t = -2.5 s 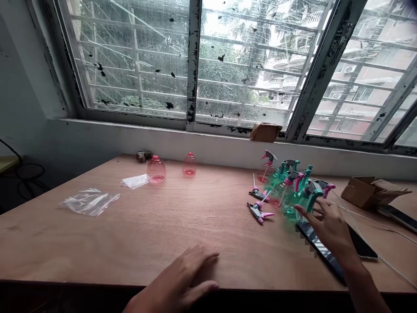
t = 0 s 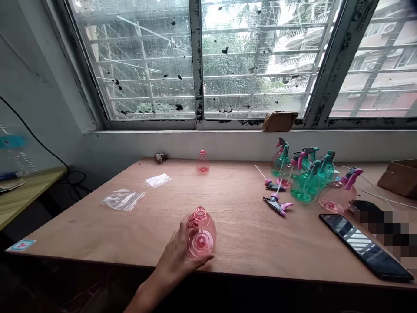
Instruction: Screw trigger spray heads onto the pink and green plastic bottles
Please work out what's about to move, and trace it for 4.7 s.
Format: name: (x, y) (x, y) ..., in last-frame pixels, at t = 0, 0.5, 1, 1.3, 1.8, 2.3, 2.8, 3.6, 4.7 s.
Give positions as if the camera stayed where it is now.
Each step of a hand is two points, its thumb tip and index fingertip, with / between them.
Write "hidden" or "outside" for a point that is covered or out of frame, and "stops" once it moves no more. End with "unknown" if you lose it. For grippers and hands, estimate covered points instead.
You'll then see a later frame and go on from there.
pink translucent plastic bottle: (201, 234) (223, 227) (223, 219) (220, 213) (217, 219) (235, 235) (238, 237) (244, 233) (244, 236)
pink and dark gray trigger spray head: (276, 205) (274, 206) (287, 217) (286, 218) (284, 228) (276, 236) (277, 240) (281, 238) (284, 242)
left hand: (210, 255)/(199, 217) (233, 254)/(220, 213) (225, 233)/(213, 211) (218, 223)/(207, 204) (203, 215)/(205, 205) (232, 250)/(222, 214) (232, 249)/(223, 213) (233, 257)/(224, 211) (232, 252)/(224, 213)

